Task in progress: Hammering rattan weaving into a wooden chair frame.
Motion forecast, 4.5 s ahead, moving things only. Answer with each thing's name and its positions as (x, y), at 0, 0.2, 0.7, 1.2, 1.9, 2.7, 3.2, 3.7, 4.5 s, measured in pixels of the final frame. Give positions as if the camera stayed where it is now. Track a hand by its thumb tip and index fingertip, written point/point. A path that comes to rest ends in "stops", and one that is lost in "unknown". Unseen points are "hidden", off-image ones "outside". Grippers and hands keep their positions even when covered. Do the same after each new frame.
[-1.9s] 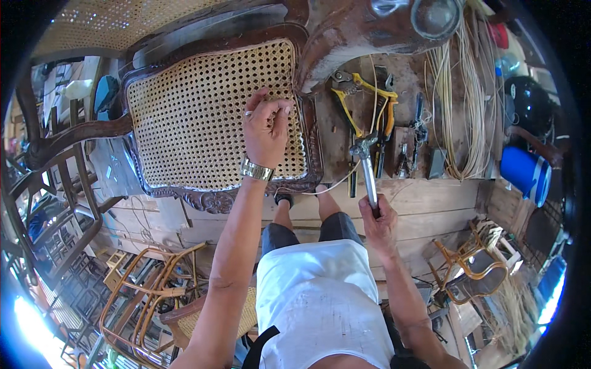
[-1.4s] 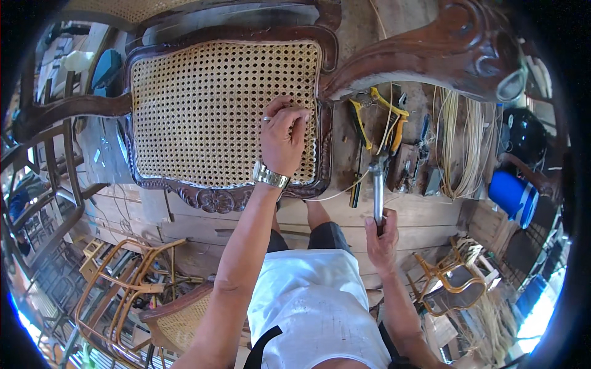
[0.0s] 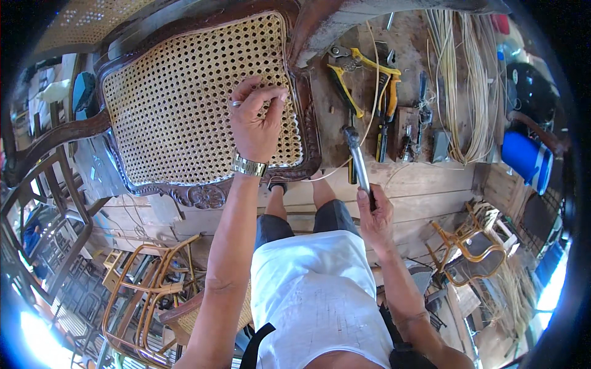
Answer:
metal hammer with black grip: (358, 163) (357, 162) (355, 159) (353, 161) (358, 158) (344, 129) (354, 128) (345, 130) (335, 116)
right hand: (361, 191)/(362, 190) (360, 190)/(361, 190) (358, 188)/(360, 187) (357, 189)/(358, 187) (361, 187)/(362, 186) (358, 167)/(364, 151) (366, 165)/(373, 152) (360, 165)/(366, 150) (354, 156)/(354, 135)

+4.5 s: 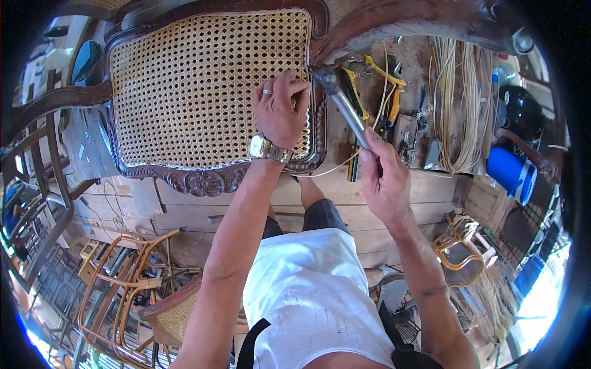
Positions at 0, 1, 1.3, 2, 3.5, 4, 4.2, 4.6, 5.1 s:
metal hammer with black grip: (349, 113) (358, 117) (361, 127) (357, 155) (361, 157) (357, 155) (358, 150) stops
left hand: (306, 91)/(299, 79) (307, 93)/(294, 64) (295, 89)/(287, 81) (283, 125)/(286, 120) (297, 94)/(299, 90) (305, 114)/(307, 109) (303, 112)/(304, 107) (289, 103)/(289, 99) (299, 95)/(301, 89)
right hand: (362, 153)/(366, 132) (367, 156)/(373, 138) (370, 163)/(375, 145) (364, 187)/(370, 169) (367, 188)/(371, 172) (363, 186)/(368, 168) (365, 183)/(369, 166) stops

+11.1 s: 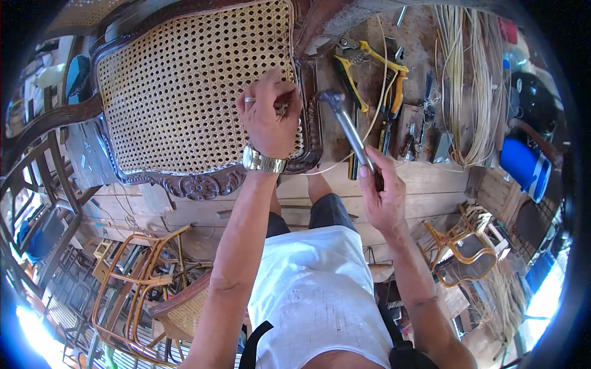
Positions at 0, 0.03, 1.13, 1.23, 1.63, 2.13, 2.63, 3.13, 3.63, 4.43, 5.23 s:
metal hammer with black grip: (351, 132) (350, 130) (336, 116) (333, 115) (348, 110) (342, 115) (339, 114) (338, 111) (351, 112) (346, 111) (337, 112)
left hand: (294, 94)/(284, 75) (294, 93)/(279, 71) (298, 94)/(282, 71) (296, 94)/(277, 69) (294, 93)/(276, 68) (298, 92)/(278, 68) (298, 92)/(278, 68) (296, 93)/(276, 68) (293, 93)/(268, 63) (294, 105)/(275, 77) (302, 103)/(295, 69)
right hand: (363, 170)/(368, 149) (363, 168)/(368, 146) (355, 153)/(356, 132) (352, 152)/(353, 131) (361, 154)/(365, 133) (357, 156)/(361, 136) (354, 149)/(357, 129) (353, 148)/(357, 128) (362, 152)/(367, 133) (363, 152)/(365, 129) (358, 147)/(358, 125)

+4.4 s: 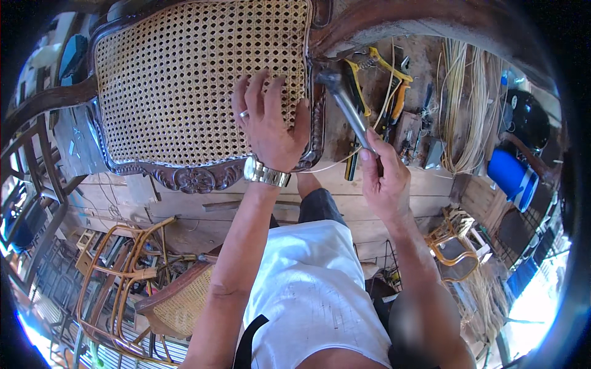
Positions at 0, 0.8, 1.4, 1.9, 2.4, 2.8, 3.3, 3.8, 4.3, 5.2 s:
left hand: (300, 104)/(285, 74) (306, 102)/(304, 67) stops

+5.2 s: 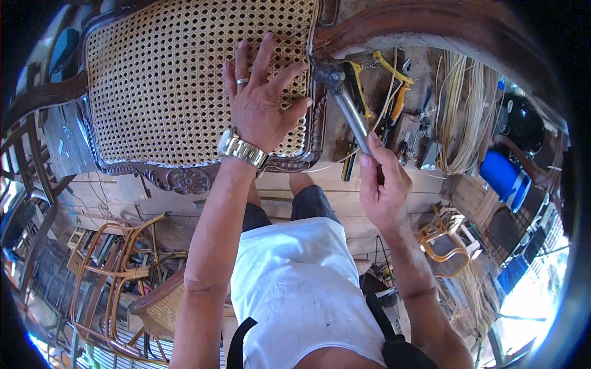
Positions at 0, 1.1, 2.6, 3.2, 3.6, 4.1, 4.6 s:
metal hammer with black grip: (351, 114) (343, 115) (348, 114) (355, 117) (347, 117) (353, 118) (397, 130)
left hand: (307, 102)/(305, 67) (308, 103)/(308, 67) (306, 102)/(307, 66) (308, 101)/(307, 65) (308, 102)/(308, 67) (305, 101)/(308, 65) (305, 105)/(308, 78)
right hand: (362, 158)/(369, 137) (357, 150)/(362, 132) (359, 152)/(363, 134) (363, 157)/(369, 139) (358, 152)/(362, 135) (361, 155)/(366, 136) (394, 163)/(401, 150)

